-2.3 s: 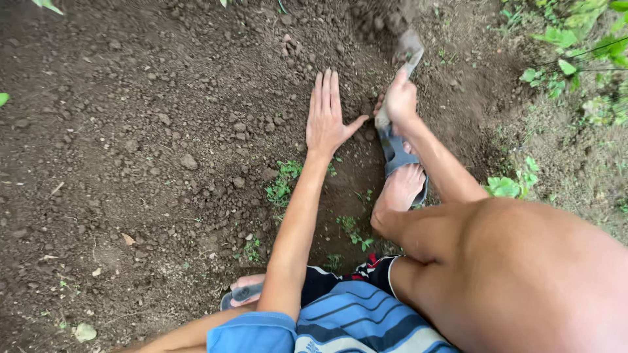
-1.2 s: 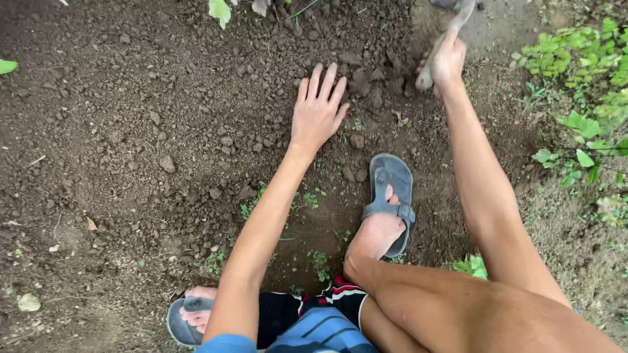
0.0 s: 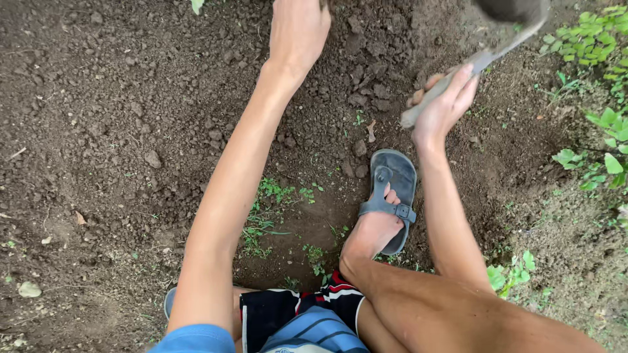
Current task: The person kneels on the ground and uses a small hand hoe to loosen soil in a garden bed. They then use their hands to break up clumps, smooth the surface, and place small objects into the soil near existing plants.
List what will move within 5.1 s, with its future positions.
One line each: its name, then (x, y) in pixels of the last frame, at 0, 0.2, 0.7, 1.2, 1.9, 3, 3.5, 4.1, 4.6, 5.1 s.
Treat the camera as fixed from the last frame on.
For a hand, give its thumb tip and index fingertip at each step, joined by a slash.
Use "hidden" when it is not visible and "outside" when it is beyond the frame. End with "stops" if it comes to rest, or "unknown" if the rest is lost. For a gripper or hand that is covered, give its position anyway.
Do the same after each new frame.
small hand hoe with wooden handle: (491, 56) (463, 64) (365, 170) (438, 71) (339, 177) (473, 90) stops
left hand: outside (355, 77)/(354, 33) (349, 157)/(334, 104) (264, 107)/(246, 106) (312, 172)/(293, 141) outside unknown
right hand: (466, 64)/(447, 67) (453, 78)/(426, 84) (363, 173)/(347, 184) (413, 100)/(398, 105) (336, 187)/(327, 198) (405, 95)/(442, 64) (380, 49)/(391, 26) (392, 35)/(384, 47) outside outside

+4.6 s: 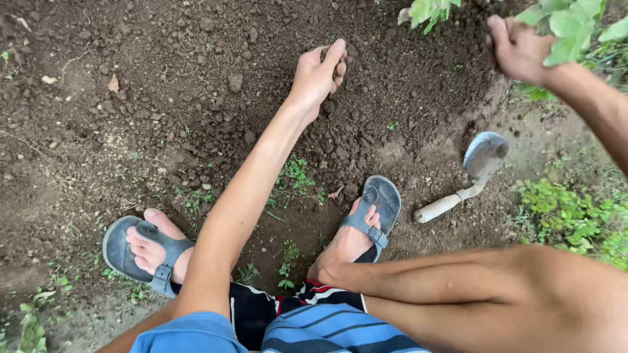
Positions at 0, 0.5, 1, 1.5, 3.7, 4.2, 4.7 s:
left hand: (340, 42)/(344, 59) (353, 16)/(346, 50) (377, 27)/(368, 39) (358, 52)/(358, 53) (345, 162)/(343, 156) (350, 174)/(352, 163) (332, 162)/(336, 165)
right hand: (492, 25)/(494, 51) (513, 10)/(521, 3) (508, 13)/(530, 4) (486, 17)/(495, 25) unknown

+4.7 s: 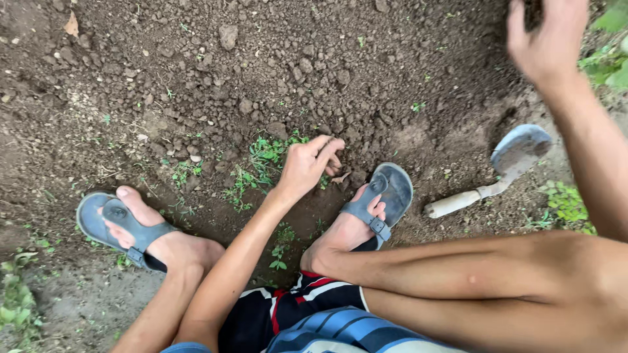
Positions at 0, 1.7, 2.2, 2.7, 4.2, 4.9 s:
handful of dark soil clods: hidden hidden hidden hidden (268, 81) (290, 97)
left hand: (334, 146)/(339, 149) (232, 134)/(224, 117) unknown

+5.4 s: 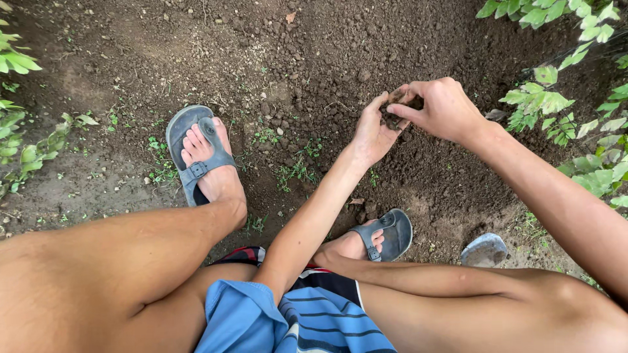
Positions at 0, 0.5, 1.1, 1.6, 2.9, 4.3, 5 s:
left hand: (386, 93)/(407, 90) (386, 102)/(403, 105) (398, 103)/(409, 117) (382, 102)/(398, 106) (367, 46)/(365, 84) (359, 77)/(374, 75) (380, 83)/(391, 78)
right hand: (395, 111)/(403, 101) (403, 116)/(397, 104) (412, 103)/(415, 99) (416, 109)/(400, 95) (386, 127)/(382, 106) (367, 98)/(366, 92) (393, 95)/(387, 83)

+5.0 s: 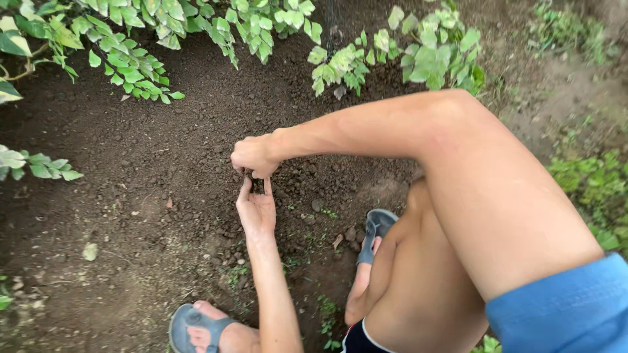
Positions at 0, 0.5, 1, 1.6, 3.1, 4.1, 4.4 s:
left hand: (243, 179)/(247, 168) (254, 175)/(261, 166) (253, 176)/(260, 166) (260, 176)/(267, 167) (236, 179)/(246, 190) (245, 185)/(244, 178) (258, 174)/(272, 174)
right hand: (258, 175)/(248, 173) (264, 173)/(265, 166) (264, 183)/(263, 164) (262, 171)/(262, 168) (273, 166)/(294, 156) (296, 187)/(297, 187) (300, 165)/(308, 180)

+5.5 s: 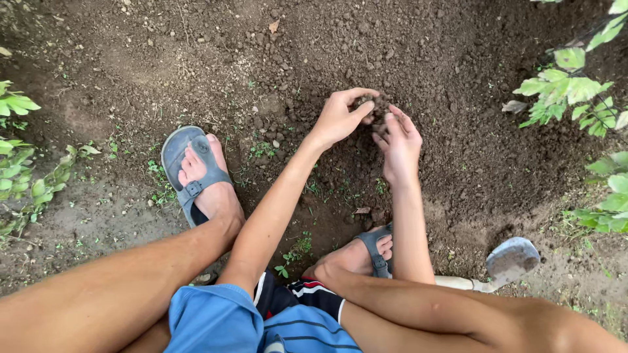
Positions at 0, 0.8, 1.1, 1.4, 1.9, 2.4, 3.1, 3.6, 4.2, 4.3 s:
left hand: (372, 108)/(377, 96) (363, 78)/(366, 80) (368, 74)/(368, 79) (361, 74)/(363, 88) (380, 109)/(384, 101) (363, 89)/(371, 85) (370, 93)/(375, 100) (378, 101)/(403, 108) (388, 122)/(397, 124) (388, 118)/(396, 121)
right hand: (392, 116)/(388, 108) (375, 154)/(401, 132) (366, 161)/(376, 150) (394, 153)/(392, 146) (401, 141)/(403, 127) (353, 173)/(368, 160) (384, 175)/(383, 164) (390, 130)/(395, 111) (394, 130)/(402, 125) (395, 130)/(406, 124)

